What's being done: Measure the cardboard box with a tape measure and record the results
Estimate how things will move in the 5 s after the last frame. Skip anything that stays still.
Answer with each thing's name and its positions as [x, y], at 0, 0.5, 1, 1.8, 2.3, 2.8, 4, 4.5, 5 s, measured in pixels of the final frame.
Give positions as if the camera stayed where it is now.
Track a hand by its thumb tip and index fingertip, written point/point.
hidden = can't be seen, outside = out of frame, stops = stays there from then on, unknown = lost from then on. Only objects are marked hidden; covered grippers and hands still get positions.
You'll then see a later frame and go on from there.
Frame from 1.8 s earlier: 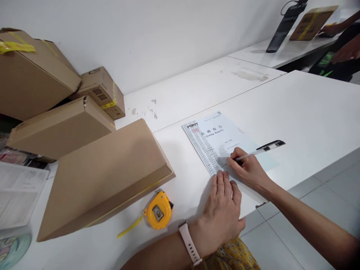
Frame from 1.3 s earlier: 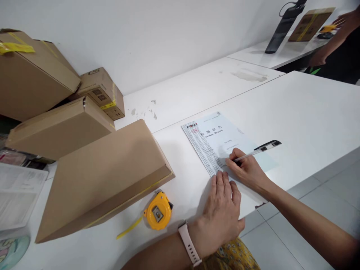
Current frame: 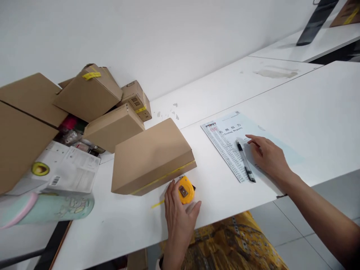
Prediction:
yellow tape measure: [185, 191] [211, 220] [197, 260] [86, 177] [101, 171] [103, 172] [178, 212] [145, 244] [103, 222]
left hand: [192, 198]/[180, 182] [219, 255]/[201, 199] outside/[202, 233] [81, 166]/[92, 163] [96, 163]/[105, 160] unknown
right hand: [252, 146]/[243, 137] [227, 199]/[213, 203] [199, 236]/[206, 236] [177, 126]/[188, 134] [170, 130]/[179, 137] [171, 131]/[180, 138] [145, 132]/[151, 134] [156, 108]/[157, 114] [176, 148]/[176, 139]

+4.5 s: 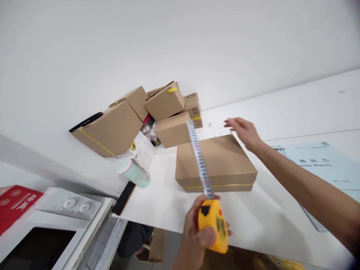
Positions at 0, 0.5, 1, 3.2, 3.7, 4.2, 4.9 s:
plain cardboard box with yellow tape stripe: [215, 164] [215, 166] [224, 168] [219, 172] [219, 172] [208, 157] [197, 155]
yellow tape measure: [213, 224] [174, 194] [212, 237] [269, 258] [259, 237] [227, 191] [222, 186]
black and clear pen: hidden hidden hidden hidden [338, 208] outside outside
left hand: [211, 227]/[210, 198] [171, 193]/[174, 178] [205, 230]/[213, 205] unknown
right hand: [229, 121]/[224, 126] [246, 161]/[241, 153] [240, 136]/[243, 143] [290, 162]/[279, 164] [322, 188]/[332, 191] outside [338, 192]/[342, 203]

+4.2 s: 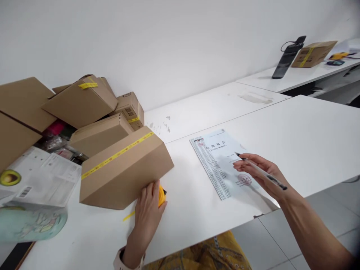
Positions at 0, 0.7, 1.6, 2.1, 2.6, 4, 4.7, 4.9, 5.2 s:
black and clear pen: [262, 172] [255, 166] [249, 167] [250, 165] stops
left hand: [160, 198]/[158, 181] [248, 226]/[234, 189] [247, 221]/[235, 188] stops
right hand: [245, 164]/[239, 159] [226, 168]/[230, 174] [226, 172]/[234, 181] [226, 171]/[235, 180] stops

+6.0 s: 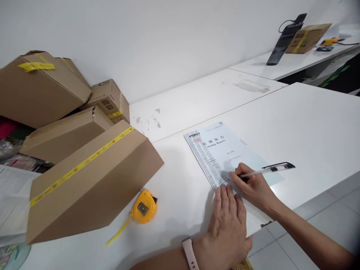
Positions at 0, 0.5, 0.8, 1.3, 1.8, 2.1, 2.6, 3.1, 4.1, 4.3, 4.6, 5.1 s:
plain cardboard box with yellow tape stripe: [92, 184] [92, 184] [92, 184] [92, 184] [92, 184] [92, 184] [101, 186] [138, 221] [151, 200] [154, 199] stops
yellow tape measure: [145, 207] [145, 207] [145, 207] [151, 212] outside outside outside outside outside outside outside outside
black and clear pen: [263, 171] [270, 185] [237, 185] [237, 185] [237, 185] [237, 185] [237, 185] [237, 185] hidden hidden hidden hidden
left hand: [253, 232]/[238, 194] [253, 231]/[238, 193] [256, 244]/[236, 201] [159, 220]/[151, 203] outside unknown
right hand: [229, 172]/[240, 181] [240, 162]/[238, 162] [247, 167]/[237, 154] [257, 180]/[250, 172] [228, 246]/[226, 252] [167, 135]/[174, 150] [135, 149]/[136, 157] [212, 258]/[206, 260] [158, 161]/[160, 161] [160, 164]/[163, 163] [165, 169]/[169, 164] [168, 167]/[170, 164]

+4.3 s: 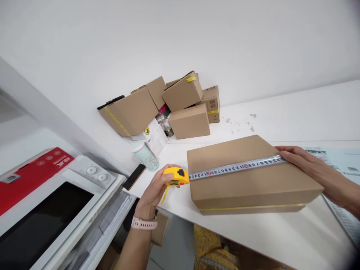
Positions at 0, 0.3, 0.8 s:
yellow tape measure: [177, 176] [175, 169] [176, 159]
left hand: [174, 176]/[180, 170] [173, 165]/[180, 162] [174, 155]/[180, 154]
right hand: [276, 148]/[270, 152] [280, 154]/[276, 155] [281, 155]/[277, 157]

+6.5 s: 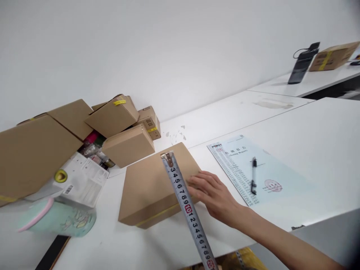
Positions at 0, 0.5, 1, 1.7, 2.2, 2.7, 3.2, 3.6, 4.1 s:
black and clear pen: [254, 175] [254, 175] [254, 175] [297, 175] [287, 172] [286, 172] stops

